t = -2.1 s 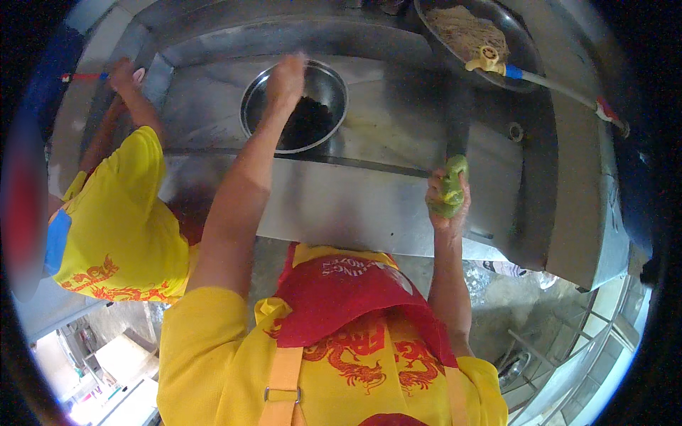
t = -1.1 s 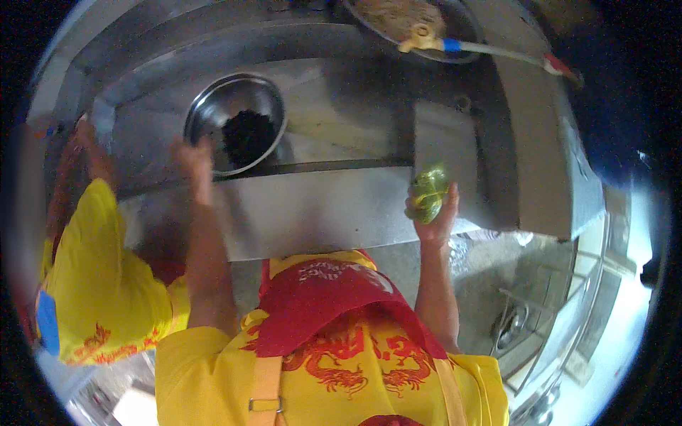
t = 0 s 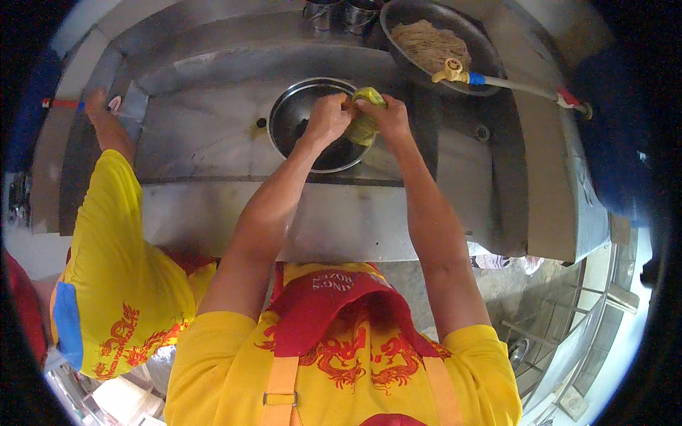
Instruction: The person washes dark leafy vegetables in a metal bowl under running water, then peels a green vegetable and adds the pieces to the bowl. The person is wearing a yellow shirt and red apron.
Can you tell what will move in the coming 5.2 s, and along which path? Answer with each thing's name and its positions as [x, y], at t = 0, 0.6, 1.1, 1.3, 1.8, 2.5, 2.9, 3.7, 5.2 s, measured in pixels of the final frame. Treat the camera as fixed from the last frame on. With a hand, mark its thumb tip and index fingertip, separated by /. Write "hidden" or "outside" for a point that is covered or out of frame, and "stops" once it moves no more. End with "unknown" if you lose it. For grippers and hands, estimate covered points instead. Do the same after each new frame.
yellow-green plastic bag: [364, 115] [341, 126] [346, 112] [348, 109] [369, 139] [401, 153] [393, 153] [374, 127] [370, 136]
left hand: [355, 109]/[348, 108] [333, 115]/[328, 112] [339, 113]/[336, 108] [341, 113]/[337, 108] [357, 144]/[353, 136] [395, 149]/[388, 137] [386, 144]/[385, 145] [365, 126]/[357, 123] [358, 127]/[355, 124]
right hand: [359, 104]/[366, 102] [345, 125]/[352, 116] [348, 115]/[351, 97] [352, 107]/[354, 96] [376, 125]/[372, 118] [400, 139]/[397, 133] [404, 147]/[404, 140] [381, 128]/[378, 121] [378, 139]/[369, 132]

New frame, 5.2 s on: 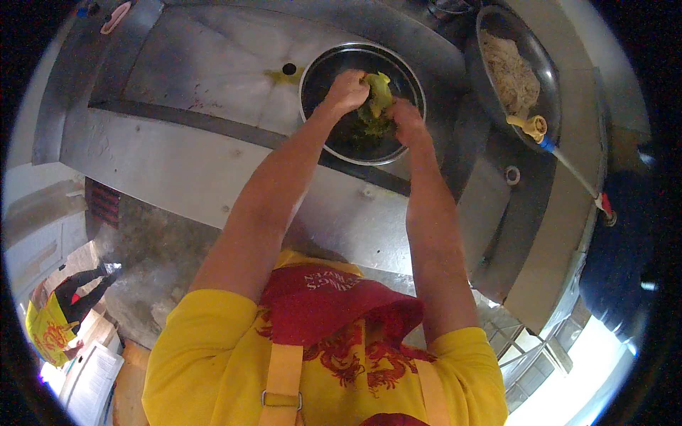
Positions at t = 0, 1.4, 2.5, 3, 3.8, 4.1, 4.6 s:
yellow-green plastic bag: [376, 99] [378, 79] [377, 80] [362, 82] [363, 72] [363, 77] [358, 78]
left hand: [365, 82]/[362, 77] [363, 66]/[367, 46] [357, 77]/[364, 69] [345, 69]/[344, 65] [350, 63]/[356, 62] [357, 58]/[366, 55] [344, 64]/[355, 62]
right hand: [387, 107]/[378, 94] [394, 77]/[381, 70] [395, 73]/[384, 67] [375, 90]/[367, 89] [383, 73]/[371, 66] [369, 81]/[359, 80] [378, 81]/[376, 59]

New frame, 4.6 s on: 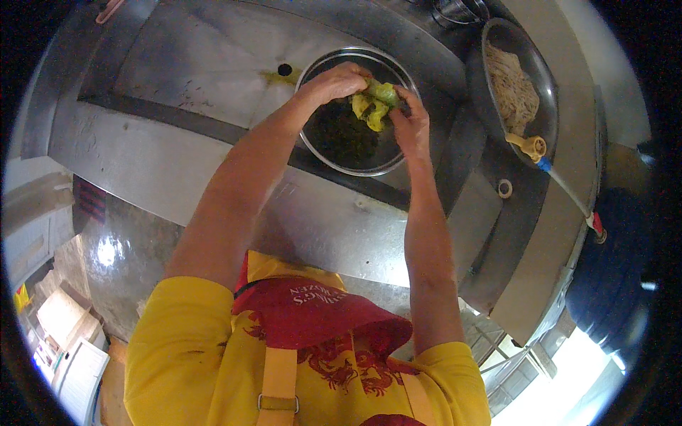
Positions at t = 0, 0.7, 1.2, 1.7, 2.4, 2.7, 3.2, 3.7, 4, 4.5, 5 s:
yellow-green plastic bag: [374, 103] [365, 123] [383, 105] [372, 126] [384, 118] [376, 121] [373, 129] [368, 115] [378, 140] [368, 117] [373, 100]
left hand: [362, 87]/[372, 85] [377, 96]/[374, 101] [363, 102]/[359, 99] [364, 108]/[368, 105] [393, 82]/[395, 90] [391, 84]/[390, 93] [375, 106]/[382, 106] [351, 106]/[344, 96] [376, 124]/[373, 113] [357, 88]/[351, 86] [339, 103]/[334, 96]
right hand: [394, 109]/[394, 88] [364, 128]/[368, 119] [377, 127]/[383, 119] [378, 134]/[386, 126] [399, 119]/[391, 110] [402, 109]/[396, 99] [399, 106]/[386, 99] [378, 119]/[392, 94] [387, 115]/[381, 107] [391, 117]/[378, 110] [396, 113]/[395, 103]

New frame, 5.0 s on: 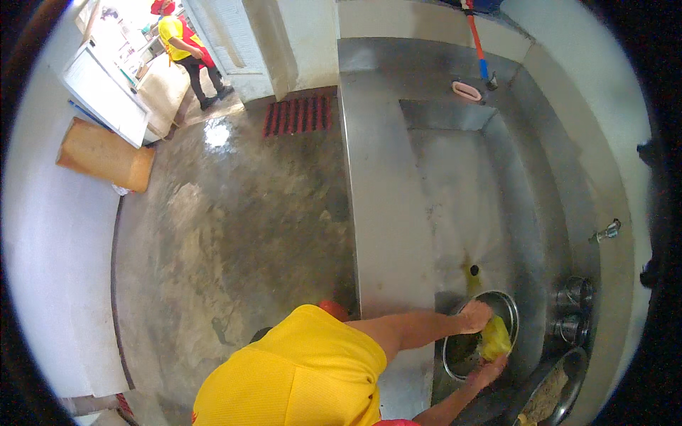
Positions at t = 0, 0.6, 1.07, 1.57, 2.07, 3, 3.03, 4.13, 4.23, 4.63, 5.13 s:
steel colander bowl: [480, 337] [480, 337] [480, 337] [480, 337] [480, 337] [480, 337] [480, 337] [480, 337] [480, 337] [480, 337] [495, 334]
yellow-green plastic bag: [494, 339] [489, 352] [485, 342] [488, 342] [488, 350] [490, 367] [489, 373] [478, 365] [462, 395] outside hidden
left hand: [481, 323]/[482, 317] [486, 340]/[493, 332] [487, 325]/[491, 322] [492, 330]/[496, 323] [483, 328]/[480, 325] [482, 360]/[488, 361] [478, 367]/[485, 369] [479, 370]/[481, 360] [461, 399]/[468, 388] outside [476, 370]/[485, 361]
right hand: [497, 355]/[500, 350] [502, 347]/[504, 342] [491, 354]/[494, 350] [493, 351]/[500, 346] [499, 362]/[511, 362] [482, 367]/[489, 360] [485, 367]/[491, 359] [459, 367]/[485, 376] [444, 396]/[470, 408] outside outside

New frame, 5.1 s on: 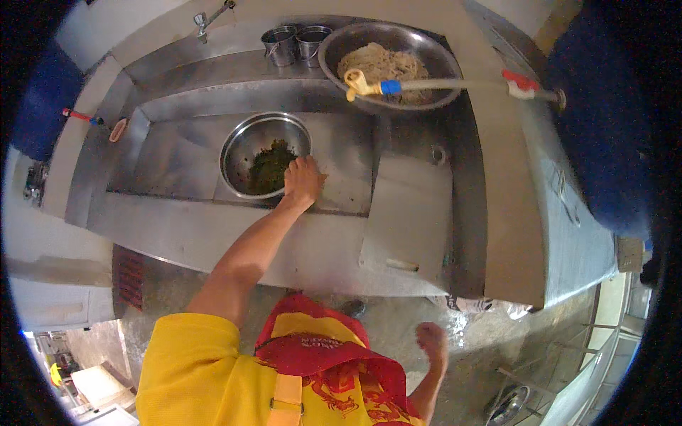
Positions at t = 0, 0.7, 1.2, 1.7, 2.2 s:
steel colander bowl: [265, 155] [230, 137] [230, 137] [230, 137] [225, 143]
yellow plastic tap on a pipe: [359, 84] [384, 92] [378, 87] [378, 87] [384, 86]
left hand: [316, 172]/[310, 163] [320, 149]/[316, 140] [391, 132]/[388, 133] [336, 163]/[335, 164] [244, 170]/[251, 168]
right hand: [419, 327]/[418, 328] [365, 65]/[370, 72] [371, 110]/[379, 98] [353, 114]/[356, 128] [357, 110]/[358, 95]

